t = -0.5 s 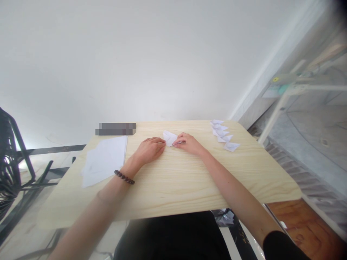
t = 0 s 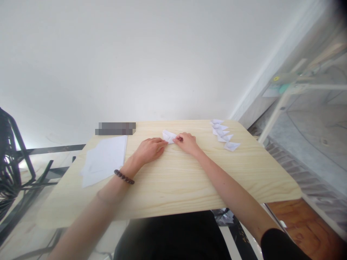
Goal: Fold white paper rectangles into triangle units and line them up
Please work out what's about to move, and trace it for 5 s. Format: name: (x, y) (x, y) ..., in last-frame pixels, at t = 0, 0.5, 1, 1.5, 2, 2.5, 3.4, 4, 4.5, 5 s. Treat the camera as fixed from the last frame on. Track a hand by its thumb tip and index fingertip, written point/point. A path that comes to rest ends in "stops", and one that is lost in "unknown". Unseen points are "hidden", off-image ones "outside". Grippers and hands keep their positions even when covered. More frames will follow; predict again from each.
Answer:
right hand: (174, 140)/(176, 141) (175, 140)/(178, 142) (175, 139)/(178, 142) (174, 142)/(178, 140) (182, 141)/(179, 137) (178, 142)/(177, 138) (174, 144)/(177, 138) (182, 139)/(181, 136) (174, 144)/(178, 137) (185, 139)/(182, 136)

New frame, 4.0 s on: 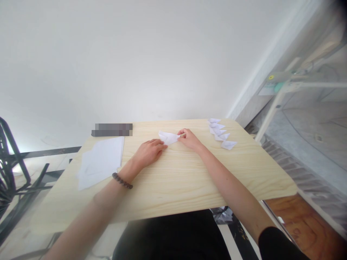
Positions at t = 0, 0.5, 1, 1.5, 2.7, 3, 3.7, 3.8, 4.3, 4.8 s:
partly folded white paper: (169, 138) (169, 137) (170, 138) (167, 139) (166, 142) (166, 143) (166, 147) stops
left hand: (162, 150)/(169, 148) (162, 150)/(170, 147) (163, 150)/(169, 147) (162, 151)/(171, 147) (161, 146)/(161, 135) (162, 146)/(163, 136) (162, 146)/(162, 144) stops
right hand: (179, 139)/(178, 136) (172, 144)/(176, 137) (182, 139)/(179, 136) (172, 143)/(175, 134) (171, 145)/(172, 137) (172, 146)/(172, 135) (173, 145)/(170, 143) stops

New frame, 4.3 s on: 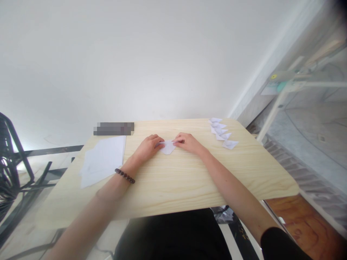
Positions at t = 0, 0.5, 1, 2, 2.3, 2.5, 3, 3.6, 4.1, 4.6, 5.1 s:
left hand: (163, 145)/(165, 144) (161, 144)/(163, 143) (160, 144)/(163, 142) (157, 149)/(165, 147) (158, 147)/(162, 148) (158, 147)/(162, 146) (161, 145)/(162, 138) (163, 143)/(160, 132) (165, 144)/(162, 136) (163, 143)/(161, 136) (160, 142)/(161, 138)
right hand: (175, 144)/(171, 143) (174, 144)/(170, 143) (174, 143)/(170, 141) (174, 145)/(171, 144) (176, 143)/(173, 143) (177, 143)/(174, 143) (173, 145)/(173, 144) (170, 144)/(171, 131) (169, 144)/(169, 138) (170, 142)/(169, 135) (175, 139)/(176, 132)

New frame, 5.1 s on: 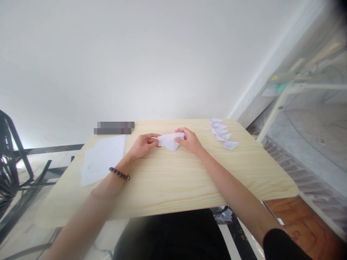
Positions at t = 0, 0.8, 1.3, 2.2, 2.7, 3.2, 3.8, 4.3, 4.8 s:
partly folded white paper: (170, 141) (164, 145) (164, 144) (165, 143) (170, 142) (168, 144) (164, 147) stops
left hand: (160, 142)/(161, 138) (163, 143)/(163, 143) (164, 143)/(162, 143) (163, 143)/(160, 149) (161, 144)/(160, 150) (161, 145)/(160, 151) stops
right hand: (176, 139)/(176, 132) (173, 145)/(169, 133) (173, 145)/(168, 135) (171, 143)/(171, 135) (175, 142)/(175, 132) (174, 143)/(174, 133) (175, 148)/(168, 138) (175, 146)/(168, 140) (171, 143)/(170, 147)

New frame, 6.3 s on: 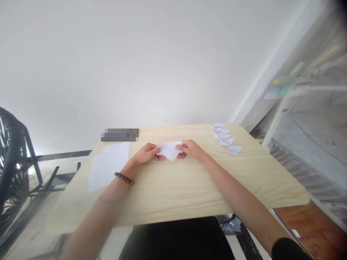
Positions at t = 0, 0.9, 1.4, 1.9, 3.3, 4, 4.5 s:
left hand: (162, 151)/(163, 158) (166, 150)/(165, 157) (164, 149)/(164, 157) (164, 149)/(164, 155) (163, 148)/(163, 152) (164, 148)/(165, 148) (166, 151)/(164, 154)

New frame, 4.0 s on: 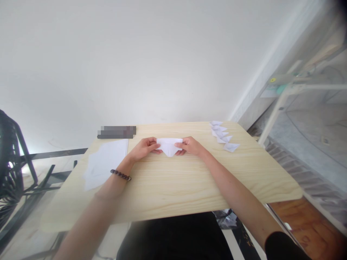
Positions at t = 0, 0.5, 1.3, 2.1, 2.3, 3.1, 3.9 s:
right hand: (175, 145)/(174, 148) (172, 147)/(173, 151) (179, 144)/(173, 144) stops

